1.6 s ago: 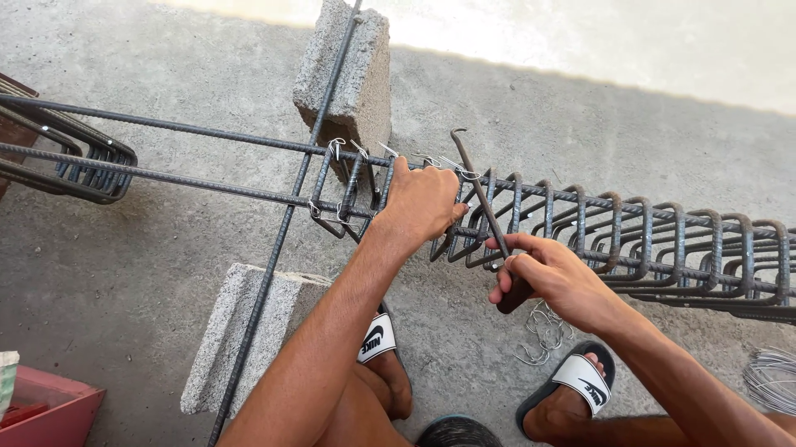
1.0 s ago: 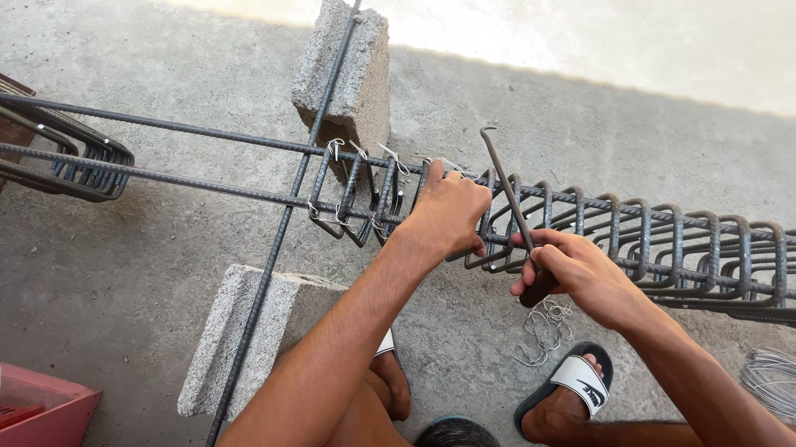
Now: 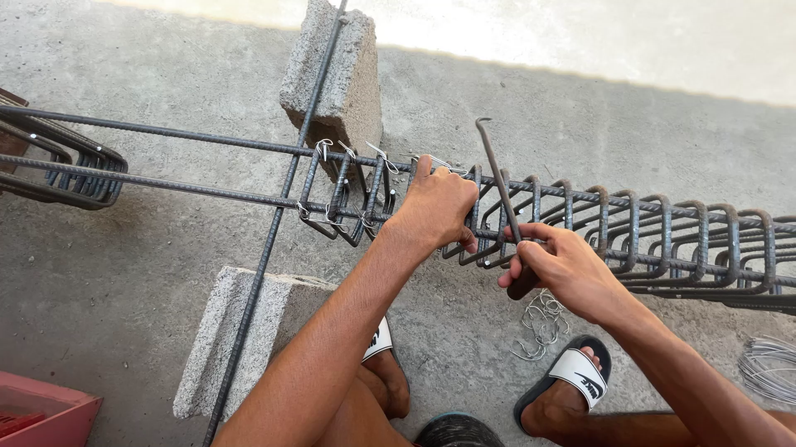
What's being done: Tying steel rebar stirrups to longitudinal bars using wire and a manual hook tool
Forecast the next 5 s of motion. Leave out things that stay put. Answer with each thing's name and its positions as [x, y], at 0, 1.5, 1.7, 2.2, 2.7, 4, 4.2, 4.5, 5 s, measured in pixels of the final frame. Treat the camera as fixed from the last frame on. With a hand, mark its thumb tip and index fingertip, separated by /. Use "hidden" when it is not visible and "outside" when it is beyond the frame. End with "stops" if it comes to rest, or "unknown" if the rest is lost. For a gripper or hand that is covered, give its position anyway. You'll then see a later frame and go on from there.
T-handled steel tying hook: [510, 211] outside outside outside [778, 251] [668, 248] [677, 237] [684, 188] [644, 164]
folded piece of tie wire: hidden hidden hidden hidden [507, 307] [500, 209] [461, 160] [508, 167] [537, 191]
left hand: [477, 259]/[458, 209] [610, 356]/[584, 337] [505, 329]/[502, 331] [528, 333]/[517, 322] [515, 315]/[507, 310] [512, 165]/[486, 184] [493, 145]/[468, 155] [505, 152]/[502, 165] [539, 159]/[535, 171]
right hand: [518, 252]/[497, 242] outside [788, 286]/[795, 276] [795, 297]/[782, 308] [772, 303]/[761, 318] [658, 284]/[687, 251] [674, 274]/[695, 239] [684, 230]/[689, 192] [629, 193]/[607, 189]

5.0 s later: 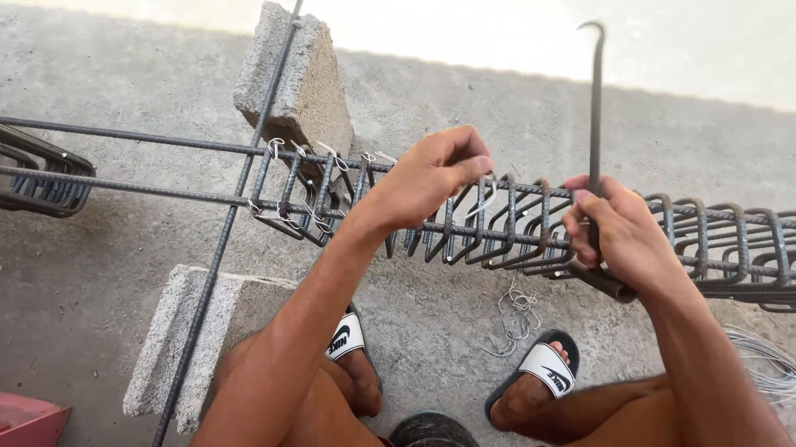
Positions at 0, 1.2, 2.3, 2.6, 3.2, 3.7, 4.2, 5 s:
T-handled steel tying hook: [595, 168] [570, 230] [550, 325] [544, 330] [583, 273] [565, 298] [584, 280] [574, 302]
folded piece of tie wire: [485, 196] [554, 245] [535, 348] [519, 340] [560, 272] [548, 280] [566, 314] [551, 296]
left hand: [485, 164]/[482, 176] [557, 218]/[552, 244] [529, 354]/[496, 359] [515, 342]/[484, 346] [546, 259]/[540, 259] [523, 261]/[538, 273] [555, 285]/[547, 301] [552, 288]/[548, 296]
right hand: [581, 197]/[561, 193] [567, 250]/[543, 273] [545, 358]/[561, 388] [530, 346]/[547, 378] [565, 292]/[548, 293] [556, 300]/[550, 308] [571, 291]/[558, 330] [554, 313]/[586, 351]

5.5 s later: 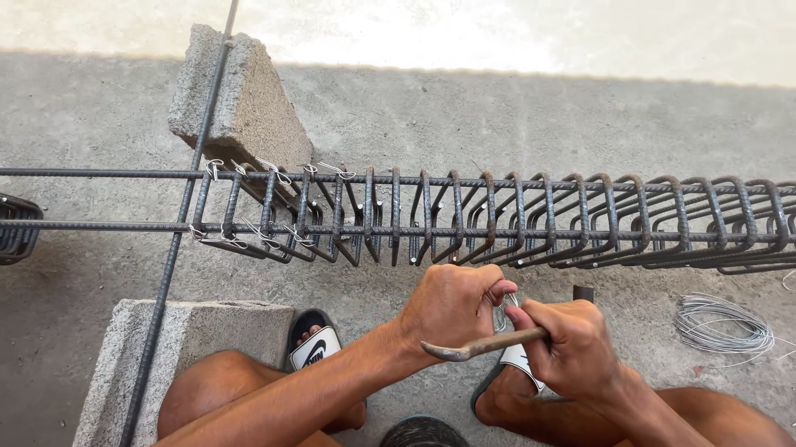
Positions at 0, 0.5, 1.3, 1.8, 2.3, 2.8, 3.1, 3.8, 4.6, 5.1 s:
T-handled steel tying hook: [522, 335] [590, 235] [543, 293] [526, 269] [531, 292] [516, 335] [539, 295] [507, 300] [504, 268] [530, 259]
folded piece of tie wire: [507, 305] [533, 257] hidden hidden hidden [518, 299] [501, 280] hidden hidden [496, 262]
left hand: [506, 301]/[490, 302] [518, 263]/[538, 249] [552, 262]/[531, 271] [545, 232]/[515, 270] [564, 216]/[515, 278] [556, 220]/[512, 269] [546, 217]/[499, 261] [557, 220]/[492, 271] [548, 182]/[499, 241] [516, 185]/[477, 226]
right hand: [514, 315]/[525, 341] [561, 249]/[577, 297] [509, 302]/[538, 323] [497, 291]/[499, 321] [504, 309]/[522, 339] [498, 313]/[508, 330] [497, 301]/[513, 333] [490, 314]/[520, 352] [491, 283]/[503, 318] [500, 267]/[527, 317]

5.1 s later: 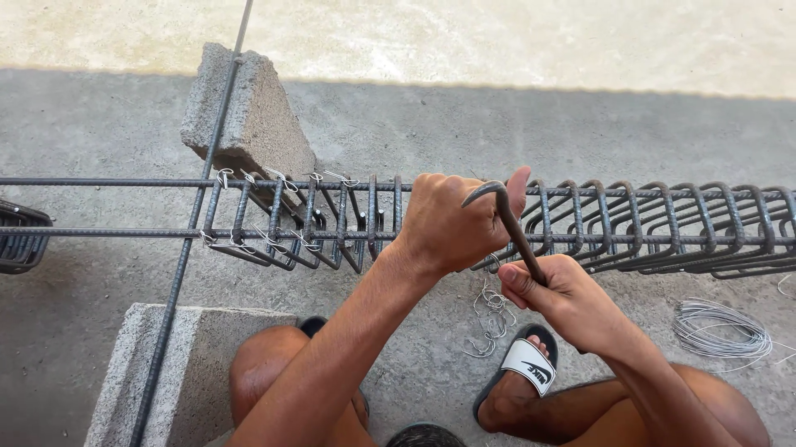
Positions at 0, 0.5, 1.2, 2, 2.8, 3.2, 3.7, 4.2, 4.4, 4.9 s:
T-handled steel tying hook: [529, 258] [521, 252] [496, 243] [559, 228] [565, 221] [567, 225] [574, 221] [575, 226] [562, 239] [573, 234]
folded piece of tie wire: [496, 261] [489, 257] [481, 229] [507, 238] [515, 230] [509, 229] [507, 223] [508, 229] [497, 237] [517, 211]
left hand: [514, 186]/[477, 226] [510, 182]/[481, 224] [463, 165]/[450, 188] [529, 177]/[477, 219] [525, 210]/[524, 216] [523, 188]/[537, 191] [513, 178]/[539, 172] [516, 181]/[531, 170] [515, 195]/[533, 184] [496, 290]/[530, 217]
right hand: [500, 266]/[526, 314] [492, 262]/[517, 307] [510, 245]/[500, 251] [528, 248]/[515, 281] [538, 233]/[518, 264] [535, 251]/[518, 268] [537, 249]/[523, 267] [543, 252]/[510, 267] [533, 263]/[495, 281] [532, 262]/[512, 290]

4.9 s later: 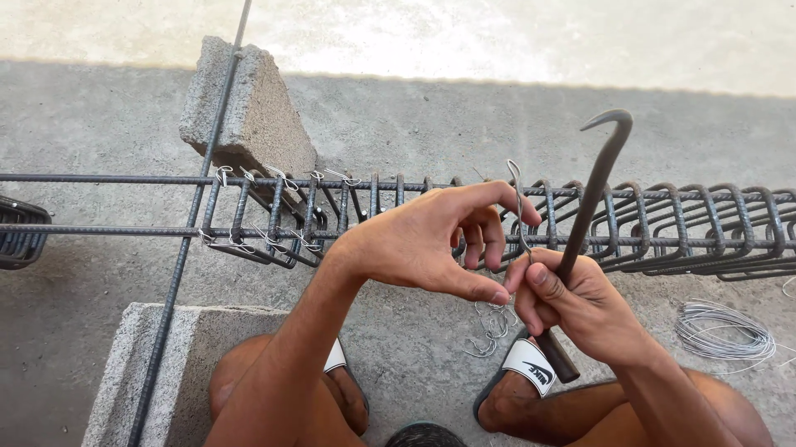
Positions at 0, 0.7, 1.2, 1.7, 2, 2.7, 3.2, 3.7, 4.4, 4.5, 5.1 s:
T-handled steel tying hook: [577, 238] [516, 229] [501, 222] [514, 234] [446, 258] [447, 254] [455, 266] [439, 309] [404, 282] [403, 282] [399, 273]
folded piece of tie wire: [520, 214] [461, 203] [453, 209] [399, 232] [402, 249] [393, 248] [393, 237] [387, 267] [365, 243] [364, 243] [360, 239]
left hand: [499, 297]/[535, 221] [455, 184]/[473, 173] [434, 158]/[437, 155] [391, 178]/[395, 175] [385, 193]/[389, 191] [380, 198]/[389, 217] [355, 197]/[350, 228] [342, 205]/[342, 203] [349, 219]/[343, 215] [341, 214]/[339, 211] [337, 217]/[336, 213]
right hand: [535, 266]/[514, 294] [489, 248]/[458, 272] [480, 235]/[452, 251] [480, 238]/[464, 244] [422, 272]/[409, 274] [427, 276]/[417, 277] [434, 289]/[426, 286] [414, 314]/[409, 306] [384, 283]/[382, 275] [381, 279]/[379, 271] [376, 273]/[375, 265]

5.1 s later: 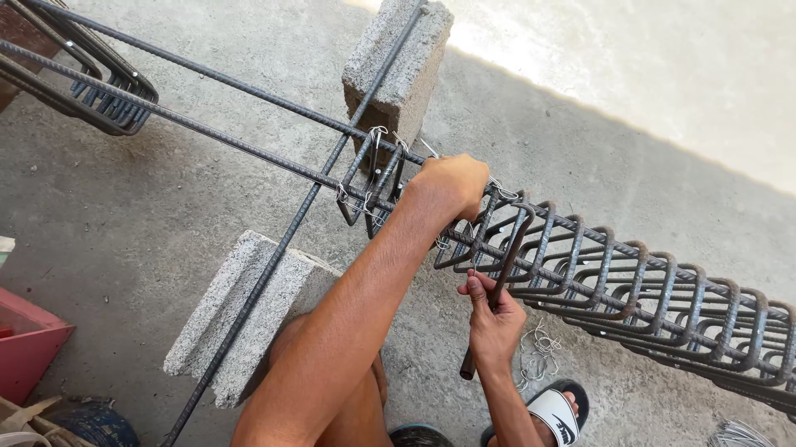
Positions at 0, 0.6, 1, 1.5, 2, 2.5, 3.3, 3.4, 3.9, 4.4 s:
T-handled steel tying hook: [496, 291] [496, 286] [497, 282] [500, 275] [504, 257] [498, 252] [490, 257] [496, 253] [504, 251] [509, 254]
left hand: [461, 213]/[458, 208] [472, 214]/[471, 194] [471, 209]/[468, 204] [473, 203]/[470, 202] [461, 212]/[463, 211] [462, 222]/[467, 212] [454, 218]/[443, 222] [456, 217]/[444, 224] [463, 256]/[448, 224] [457, 238]/[447, 225]
right hand: [473, 281]/[472, 273] [470, 273]/[471, 265] [470, 271]/[469, 265] [471, 269]/[472, 266] [471, 270]/[472, 268] [472, 270]/[468, 274] [471, 265]/[466, 268] [471, 264]/[467, 266] [474, 264]/[469, 269] [487, 262]/[478, 268]

